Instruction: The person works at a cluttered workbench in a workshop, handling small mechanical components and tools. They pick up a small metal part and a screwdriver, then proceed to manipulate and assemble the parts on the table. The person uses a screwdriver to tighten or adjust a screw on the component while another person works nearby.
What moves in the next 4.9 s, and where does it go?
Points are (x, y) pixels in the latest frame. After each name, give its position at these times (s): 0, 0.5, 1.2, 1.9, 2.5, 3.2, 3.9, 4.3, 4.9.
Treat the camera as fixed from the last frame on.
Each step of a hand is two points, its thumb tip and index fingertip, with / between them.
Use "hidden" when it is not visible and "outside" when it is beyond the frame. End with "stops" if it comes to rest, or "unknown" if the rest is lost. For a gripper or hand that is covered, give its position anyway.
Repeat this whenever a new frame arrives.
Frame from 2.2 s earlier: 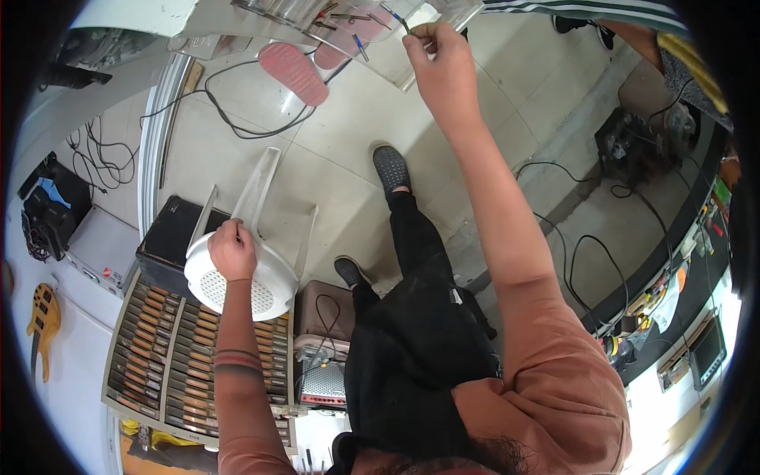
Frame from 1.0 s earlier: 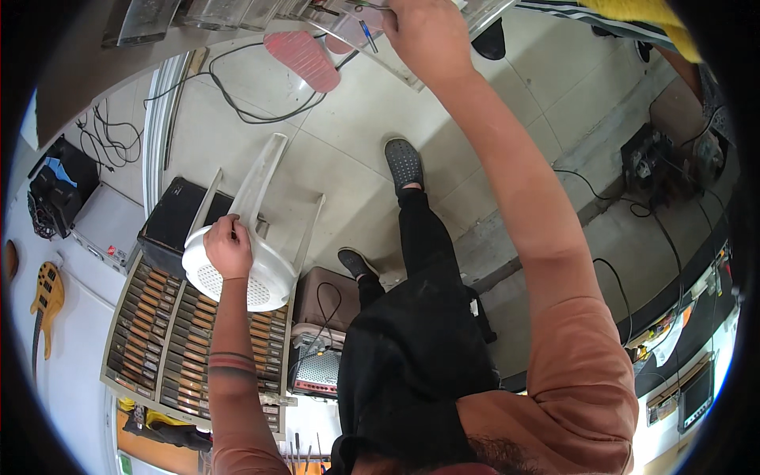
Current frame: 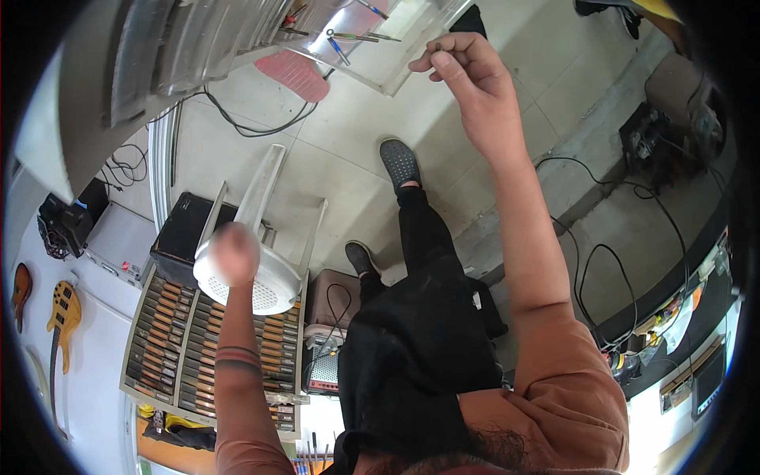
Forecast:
small metal router bit: (431, 49) outside outside outside (388, 461) (387, 460) (390, 446) (393, 424) (395, 415)
left hand: (241, 233)/(242, 229) (370, 375)/(297, 356) outside (389, 474)/outside (387, 458)/(390, 462) (387, 456)/(389, 463) (390, 443)/(393, 448) (393, 423)/(396, 425) (394, 414)/(396, 415)
right hand: (436, 55)/(430, 48) outside outside (376, 471)/(374, 466) (360, 406)/(357, 397) (357, 407)/(354, 400) (355, 407)/(351, 400) (357, 403)/(353, 395) (357, 400)/(353, 393)

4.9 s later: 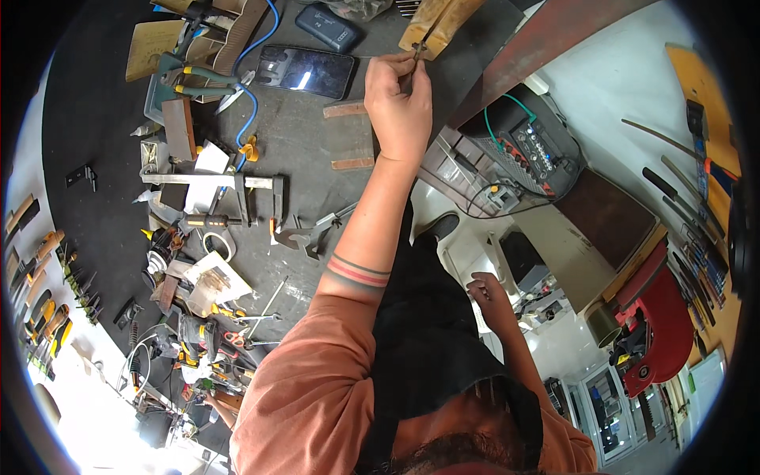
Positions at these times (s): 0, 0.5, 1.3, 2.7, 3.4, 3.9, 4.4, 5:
small metal router bit: (418, 52) (418, 53) (422, 46) (425, 43) (420, 68) (461, 312) (434, 398) (365, 414)
left hand: (422, 62)/(413, 66) (422, 62)/(413, 65) (429, 56)/(418, 60) (430, 50)/(421, 53) (426, 80)/(418, 83) (456, 313)/(454, 308) (428, 396)/(428, 393) (359, 415)/(360, 414)
right hand: (471, 289)/(474, 278) (469, 290)/(472, 278) (469, 292)/(472, 281) (470, 292)/(474, 281) (469, 294)/(474, 281) (467, 318)/(465, 302) (443, 406)/(440, 399) (369, 419)/(372, 412)

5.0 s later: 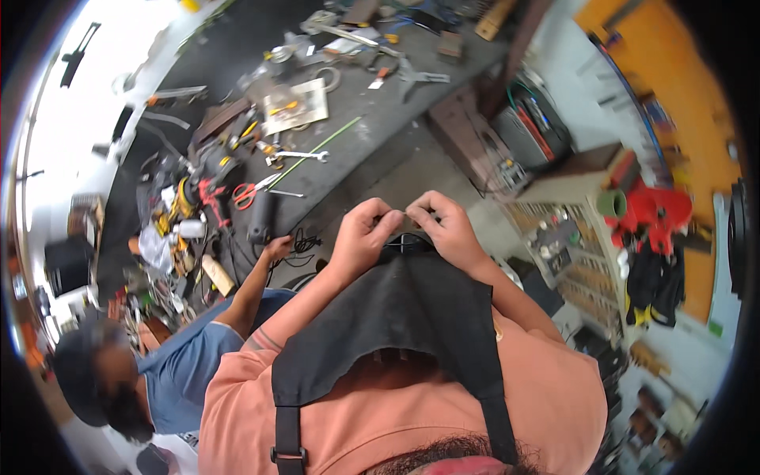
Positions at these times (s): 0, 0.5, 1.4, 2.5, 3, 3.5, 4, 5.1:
small metal router bit: (404, 213) (344, 188) (329, 147) (335, 150) (349, 152) (357, 146) (363, 144) (331, 135)
clear square router base plate with yellow knobs: (293, 104) (293, 104) (293, 104) (369, 10) (354, 13) stops
Y-shaped metal angle gauge: (418, 78) (418, 78) (418, 78) (418, 78) (418, 78) (408, 82) (405, 94) (365, 106)
left hand: (395, 215)/(393, 224) (341, 194)/(332, 194) (324, 153)/(333, 158) (330, 156)/(349, 158) (345, 159)/(359, 162) (355, 148)/(363, 150) (365, 146)/(365, 148) (338, 135)/(336, 142)
right hand: (411, 211)/(413, 214) (345, 177)/(351, 184) (327, 133)/(329, 135) outside/(383, 1) outside/(358, 2) (427, 77)/(418, 70) (421, 98)/(419, 95) (375, 108)/(387, 110)

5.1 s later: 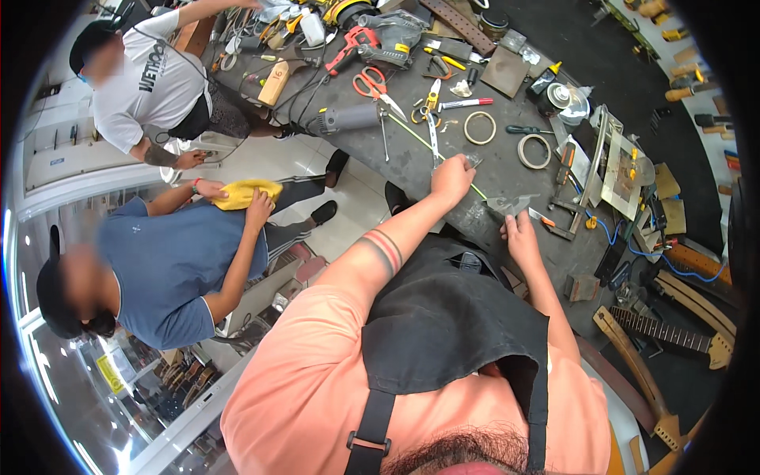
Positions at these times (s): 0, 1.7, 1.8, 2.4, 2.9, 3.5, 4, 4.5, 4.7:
Y-shaped metal angle gauge: (508, 208) (504, 186) stops
left hand: (473, 173)/(466, 171) (360, 235)/(355, 226) (359, 232)/(354, 224) (292, 113)/(291, 109) (296, 96)/(296, 93) stops
right hand: (509, 214)/(509, 226) (477, 225)/(483, 222) (476, 226)/(483, 221) (481, 242)/(499, 230) (473, 245)/(500, 240) (465, 246)/(501, 238) (463, 245)/(498, 237) (455, 240)/(492, 236) (453, 240)/(492, 236)

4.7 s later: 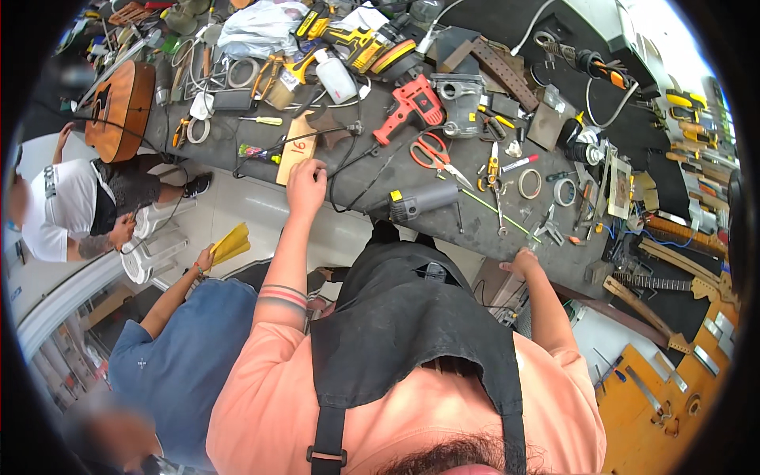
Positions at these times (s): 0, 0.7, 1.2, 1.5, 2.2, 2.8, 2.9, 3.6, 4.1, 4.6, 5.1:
clear plastic drawer of polishing wheels and small parts: hidden hidden hidden hidden hidden hidden hidden (484, 391) (484, 391) (472, 383) (472, 377)
left hand: (323, 172)/(322, 169) (320, 169)/(317, 166) (411, 195)/(352, 137) (451, 308)/(484, 204) (374, 407)/(370, 394) (345, 366)/(343, 357) (356, 356)/(356, 348) (444, 368)/(448, 364) (468, 367)/(471, 354) (457, 362)/(459, 356) (455, 357)/(459, 353)
right hand: (499, 268)/(523, 253) (495, 270)/(518, 254) (520, 250)/(531, 238) (683, 208)/(722, 217) (365, 385)/(368, 376) (457, 303)/(459, 297) (467, 318)/(466, 314) (456, 374)/(453, 366) (453, 375)/(453, 369) (440, 367)/(441, 364) (441, 367)/(444, 364)

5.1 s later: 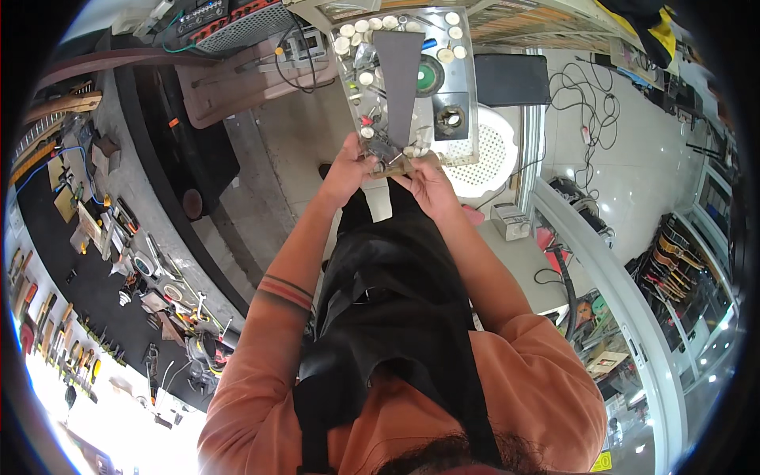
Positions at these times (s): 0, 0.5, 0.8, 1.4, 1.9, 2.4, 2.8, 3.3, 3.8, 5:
clear plastic drawer of polishing wheels and small parts: (406, 90) (409, 90) (410, 86) (412, 73) (422, 62) (406, 27) (411, 9) hidden hidden hidden
left hand: (377, 159)/(373, 139) (381, 151)/(375, 133) (376, 145)/(374, 127) (366, 142)/(359, 126) (311, 248)/(302, 237) (347, 307)/(341, 302) (330, 295)/(324, 290) (234, 326)/(231, 317) (213, 345)/(211, 341) (239, 323)/(229, 323)
right hand: (414, 162)/(411, 150) (415, 153)/(411, 143) (416, 150)/(410, 142) (418, 149)/(412, 122) (427, 137)/(419, 131) (415, 50)/(407, 49) (408, 98)/(405, 98) (267, 155)/(267, 150) (197, 253)/(196, 250) (208, 301)/(211, 294)

